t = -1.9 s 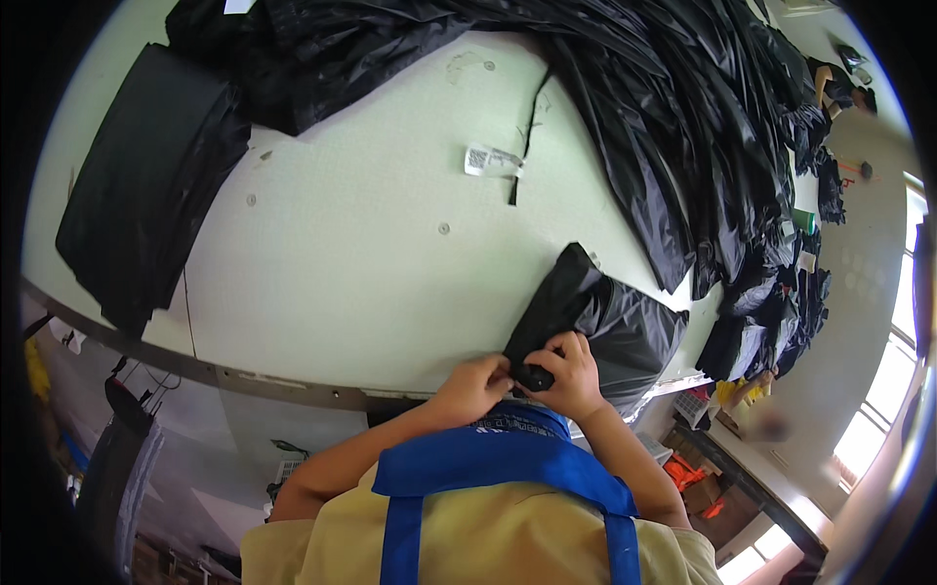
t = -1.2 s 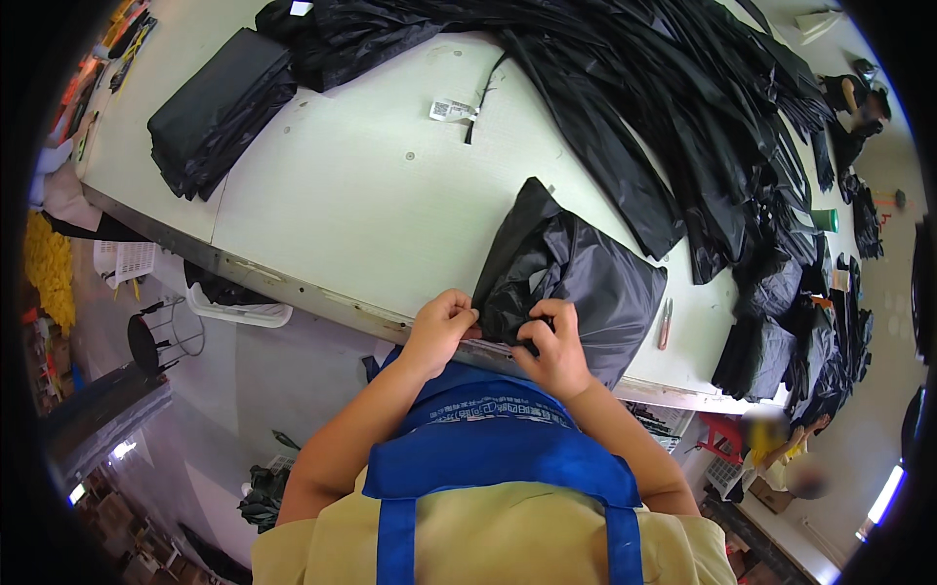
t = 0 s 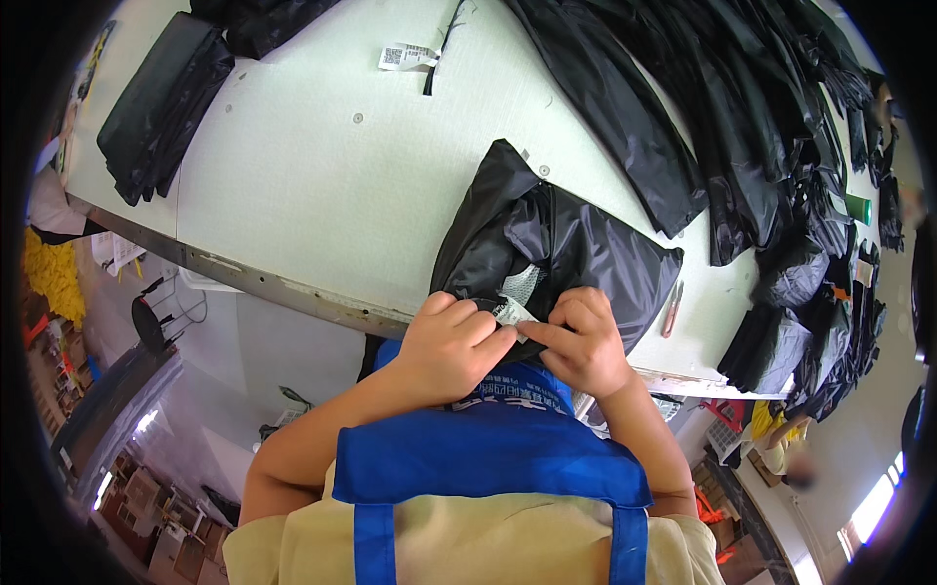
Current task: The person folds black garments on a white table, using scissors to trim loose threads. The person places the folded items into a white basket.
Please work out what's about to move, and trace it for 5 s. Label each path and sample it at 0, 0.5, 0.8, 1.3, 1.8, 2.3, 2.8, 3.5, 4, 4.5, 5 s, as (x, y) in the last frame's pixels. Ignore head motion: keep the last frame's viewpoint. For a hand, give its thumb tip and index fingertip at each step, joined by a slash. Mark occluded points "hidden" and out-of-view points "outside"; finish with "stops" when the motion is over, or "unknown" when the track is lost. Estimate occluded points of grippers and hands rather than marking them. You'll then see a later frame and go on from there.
black garment pouch with printed label: (553, 256) (548, 251) (548, 261) (553, 260) (551, 262) (559, 241) (557, 256) (568, 247) (576, 249) (584, 255) (582, 255)
left hand: (499, 344)/(502, 337) (501, 365)/(497, 344) (432, 306)/(434, 290) (452, 280)/(453, 281) (471, 297)/(462, 289) (467, 233)/(453, 220) (496, 214)/(476, 200) (529, 239)/(513, 241) (526, 245)/(513, 244) (530, 228)/(522, 218) (509, 262)/(503, 251)
right hand: (550, 346)/(528, 324) (547, 346)/(535, 325) (478, 309)/(495, 288) (486, 328)/(473, 305) (468, 298)/(463, 265) (472, 274)/(476, 239) (583, 183)/(612, 171) (511, 261)/(510, 231) (509, 279)/(515, 242) (513, 286)/(536, 275) (518, 254)/(532, 244)

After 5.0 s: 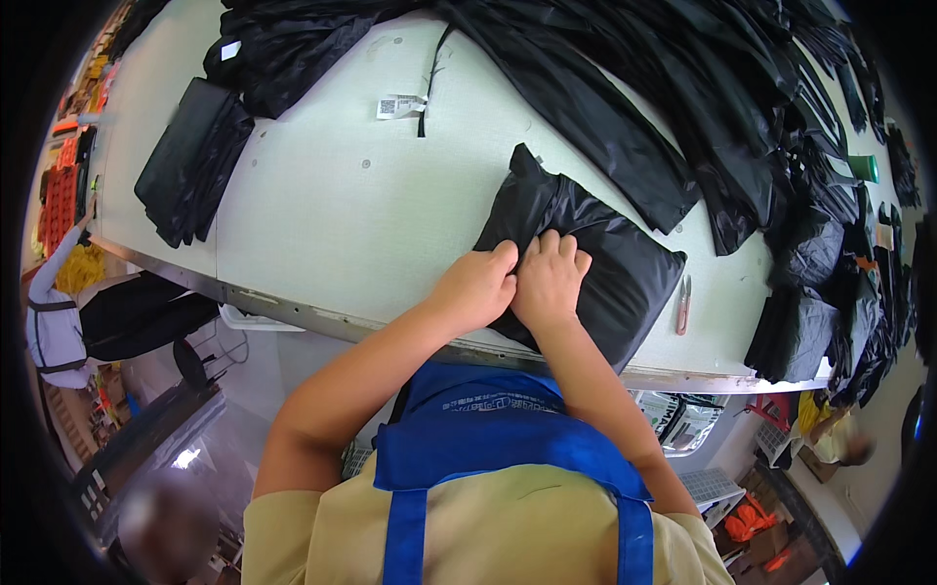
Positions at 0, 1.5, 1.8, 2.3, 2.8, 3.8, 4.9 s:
black garment pouch with printed label: (580, 263) (592, 247) (572, 241) (567, 252) (561, 292) (565, 284) (556, 298)
left hand: (512, 278)/(504, 268) (514, 309)/(507, 306) (488, 323)/(477, 321) (484, 277)/(473, 272) (507, 258)/(503, 252) (522, 257)/(513, 252) (493, 266)/(484, 259)
right hand: (522, 270)/(533, 260) (520, 288)/(520, 280) (514, 250)/(518, 241) (531, 243)/(530, 229) (517, 245)/(558, 215) (532, 260)/(537, 210) (512, 270)/(532, 209)

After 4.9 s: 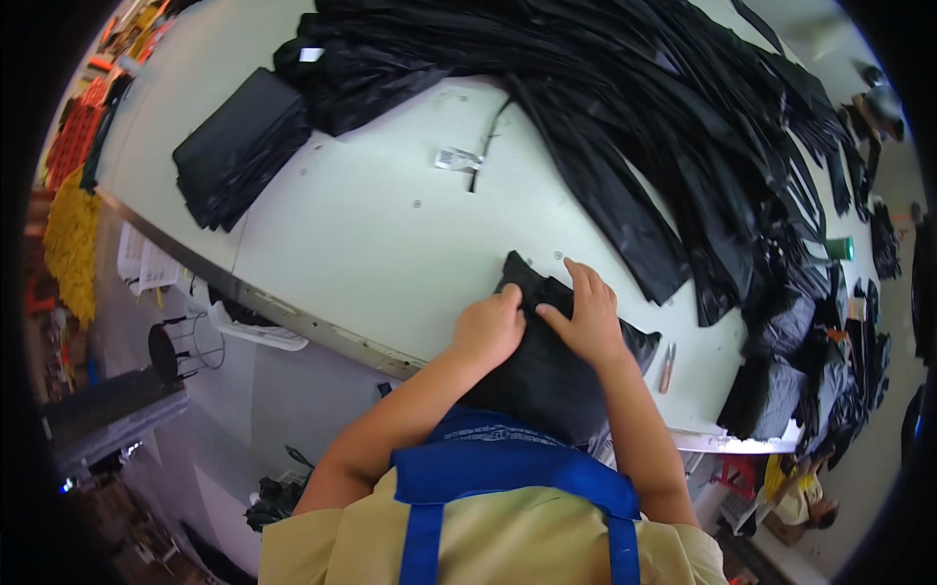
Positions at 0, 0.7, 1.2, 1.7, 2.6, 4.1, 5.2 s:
black garment pouch with printed label: (553, 354) (552, 353) (552, 355) (600, 412) (618, 510) (612, 485) (633, 482)
left hand: (520, 312)/(514, 306) (538, 311)/(526, 313) (499, 333)/(476, 303) (581, 512)/(628, 458) (585, 516)/(586, 502) (557, 480)/(557, 471) (547, 486)/(548, 472)
right hand: (537, 318)/(560, 270) (520, 355)/(529, 345) (550, 297)/(563, 287) (605, 507)/(664, 487) (602, 549)/(600, 558) (610, 496)/(624, 493) (624, 477)/(637, 458)

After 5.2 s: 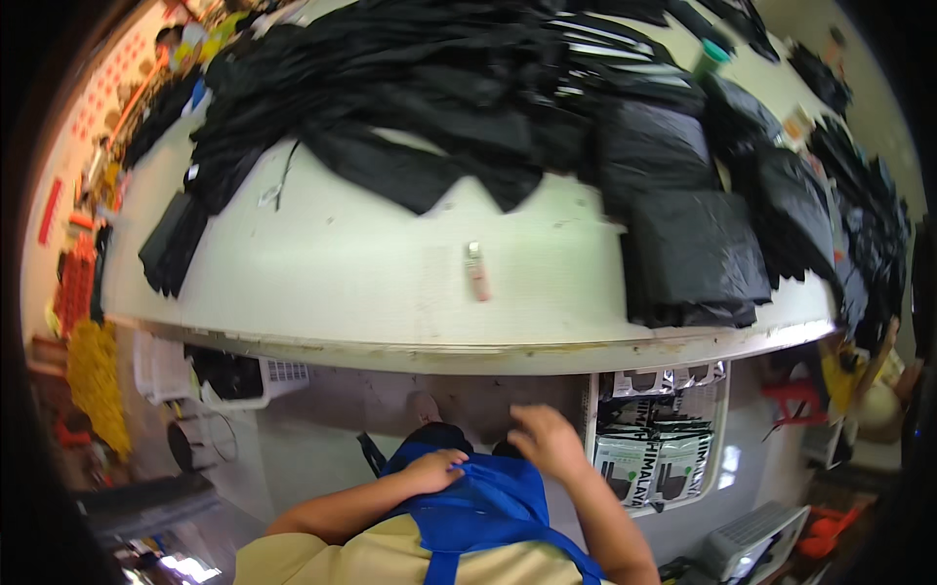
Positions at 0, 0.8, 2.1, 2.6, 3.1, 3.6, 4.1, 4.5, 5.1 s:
black jacket with mesh lining: hidden hidden (391, 564) (407, 581) (490, 563) outside outside (141, 565) (187, 139)
left hand: (462, 473)/(464, 458) (264, 320)/(258, 306) (403, 555)/(408, 559) outside (497, 584)/outside outside unknown
right hand: (515, 433)/(522, 404) (511, 242)/(514, 225) (357, 557)/(364, 542) (402, 581)/(406, 567) (428, 579)/(422, 572) (351, 531)/(353, 522) outside (174, 564)/(162, 565) (269, 221)/(278, 194)

